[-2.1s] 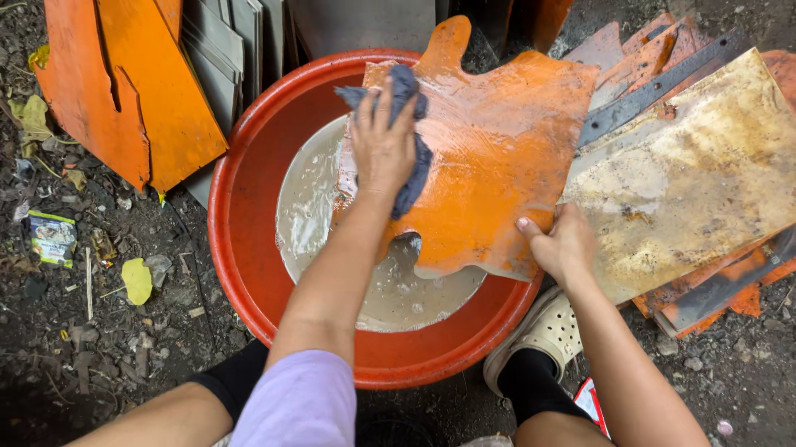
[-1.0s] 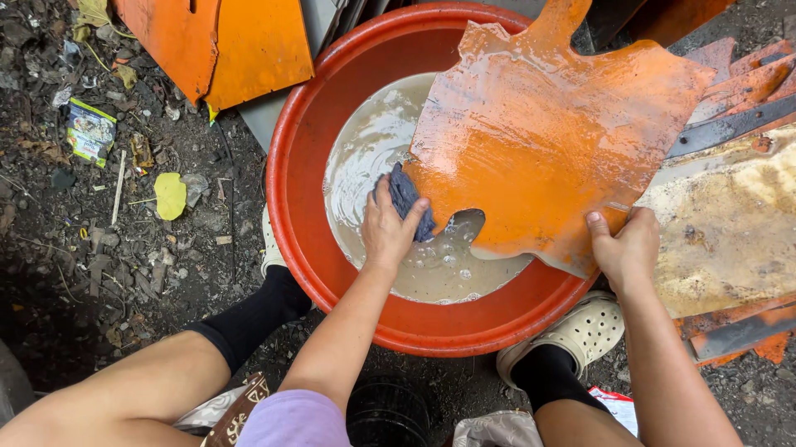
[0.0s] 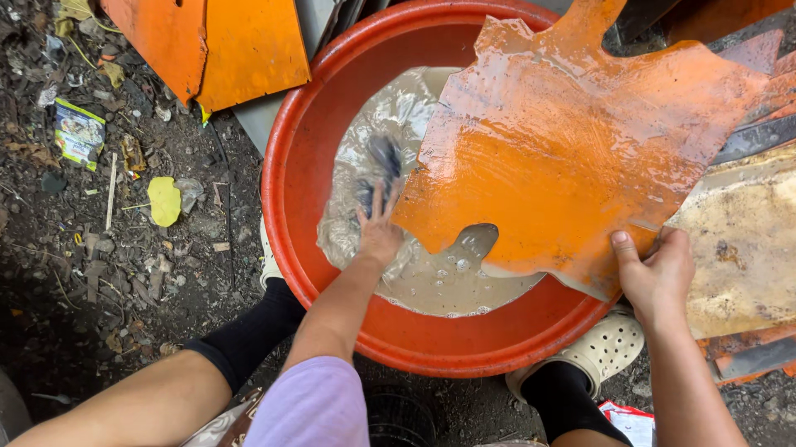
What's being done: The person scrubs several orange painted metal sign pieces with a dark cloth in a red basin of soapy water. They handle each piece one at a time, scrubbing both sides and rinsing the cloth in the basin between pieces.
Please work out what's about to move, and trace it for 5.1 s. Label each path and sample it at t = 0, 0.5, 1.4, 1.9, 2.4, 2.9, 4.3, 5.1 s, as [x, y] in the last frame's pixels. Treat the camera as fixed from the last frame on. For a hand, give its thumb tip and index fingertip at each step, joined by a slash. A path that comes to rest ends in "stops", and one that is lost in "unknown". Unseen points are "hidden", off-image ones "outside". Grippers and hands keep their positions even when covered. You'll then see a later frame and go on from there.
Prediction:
irregular orange metal sheet: [572, 151] [565, 154] [558, 148] [571, 150] [571, 147] [563, 147] [573, 143] [557, 136]
dark blue-gray cloth: [379, 174] [383, 186] [471, 182] [473, 154] [498, 45] [493, 122] [474, 111] [400, 196]
left hand: [393, 228]/[396, 217] [395, 226]/[396, 207] [455, 201]/[450, 153] [499, 178]/[502, 135] [516, 69]/[528, 17] [509, 201]/[538, 165] [479, 116]/[485, 86] [420, 201]/[389, 164]
right hand: [619, 235]/[655, 240] [613, 234]/[648, 240] [594, 227]/[630, 228] [552, 230]/[600, 189] [543, 277]/[521, 210] [535, 279]/[513, 211] [525, 274]/[510, 202] [539, 271]/[509, 207]

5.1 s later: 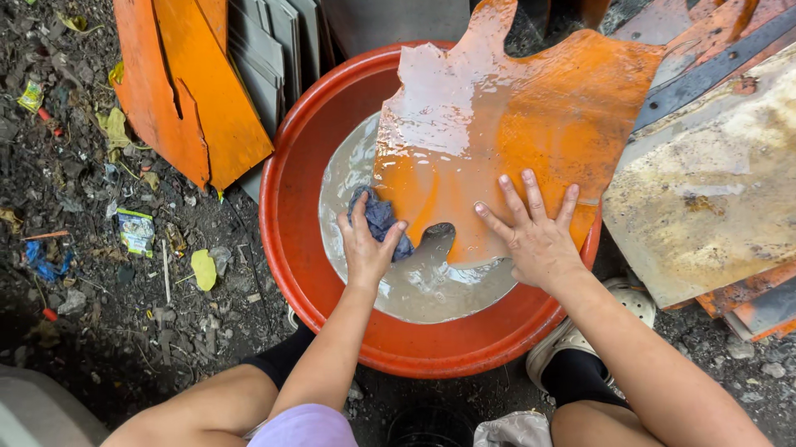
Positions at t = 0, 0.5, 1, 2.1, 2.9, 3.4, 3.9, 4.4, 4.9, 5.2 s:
irregular orange metal sheet: [504, 134] [512, 129] [518, 131] [523, 134] [519, 130] [517, 124] [525, 123] [526, 120] [529, 117] [521, 116]
dark blue-gray cloth: [379, 221] [354, 193] [395, 188] [423, 108] [416, 116] [384, 195] [382, 183] [392, 207] stops
left hand: [398, 222]/[363, 197] [332, 179]/[338, 181] [420, 207]/[398, 169] [441, 116]/[419, 83] [429, 126]/[411, 90] [403, 211]/[380, 179] [378, 177]/[365, 179] [413, 223]/[360, 189] [417, 220]/[362, 184] [423, 247]/[361, 188]
right hand: [525, 260]/[479, 208] [512, 254]/[481, 203] [511, 254]/[482, 202] [513, 256]/[487, 202] [513, 262]/[486, 203] [476, 257]/[489, 199] [477, 252]/[492, 197] [476, 251]/[494, 195] [480, 252]/[499, 196] [480, 252]/[493, 192]

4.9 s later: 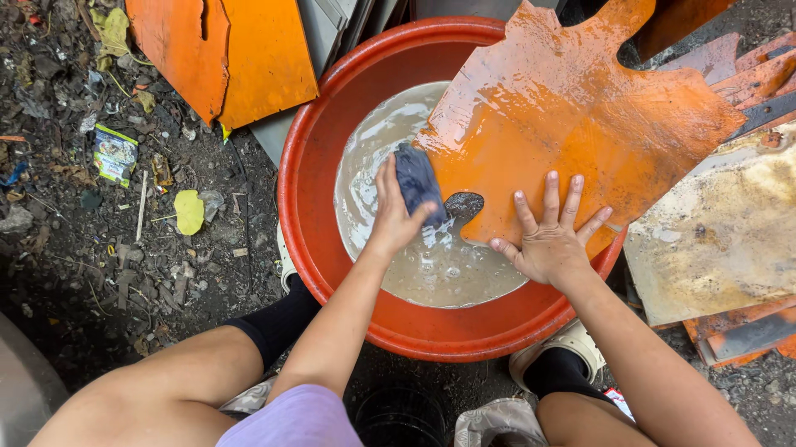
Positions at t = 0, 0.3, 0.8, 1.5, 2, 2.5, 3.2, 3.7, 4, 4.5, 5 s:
irregular orange metal sheet: [570, 127] [564, 123] [571, 127] [578, 128] [575, 131] [561, 136] [553, 155] [536, 163] [538, 183] [562, 169] [580, 156]
dark blue-gray cloth: [418, 184] [419, 189] [408, 172] [425, 149] [420, 137] [377, 138] [472, 174] [462, 171] [467, 163] [325, 98] [524, 208]
left hand: [434, 204]/[389, 156] [436, 232]/[388, 159] [408, 175]/[392, 154] [440, 147]/[403, 134] [438, 143]/[401, 126] [373, 117]/[371, 135] [494, 220]/[504, 183] [471, 210]/[496, 176] [474, 181]/[483, 154] [278, 91]/[306, 74] [524, 224]/[517, 192]
right hand: [491, 247]/[519, 197] [493, 247]/[517, 191] [495, 252]/[523, 201] [493, 251]/[523, 197] [488, 248]/[518, 198] [484, 246]/[512, 196] [573, 220]/[638, 188] [681, 161]/[690, 154] [675, 236]/[677, 235] [648, 273]/[654, 268] [559, 248]/[581, 206]

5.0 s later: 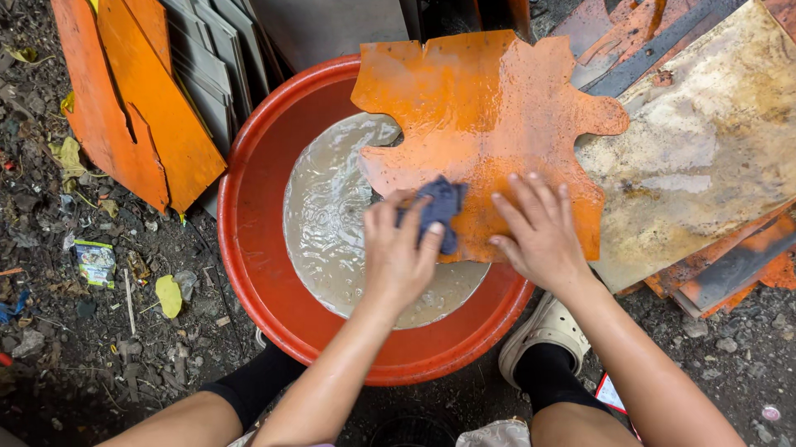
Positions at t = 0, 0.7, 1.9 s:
dark blue-gray cloth: [434, 214] [406, 174] [388, 173]
left hand: [437, 228]/[425, 200] [419, 169]/[400, 173] [397, 167]/[374, 168]
right hand: [497, 239]/[502, 193] [483, 226]/[484, 187] [483, 223]/[485, 185]

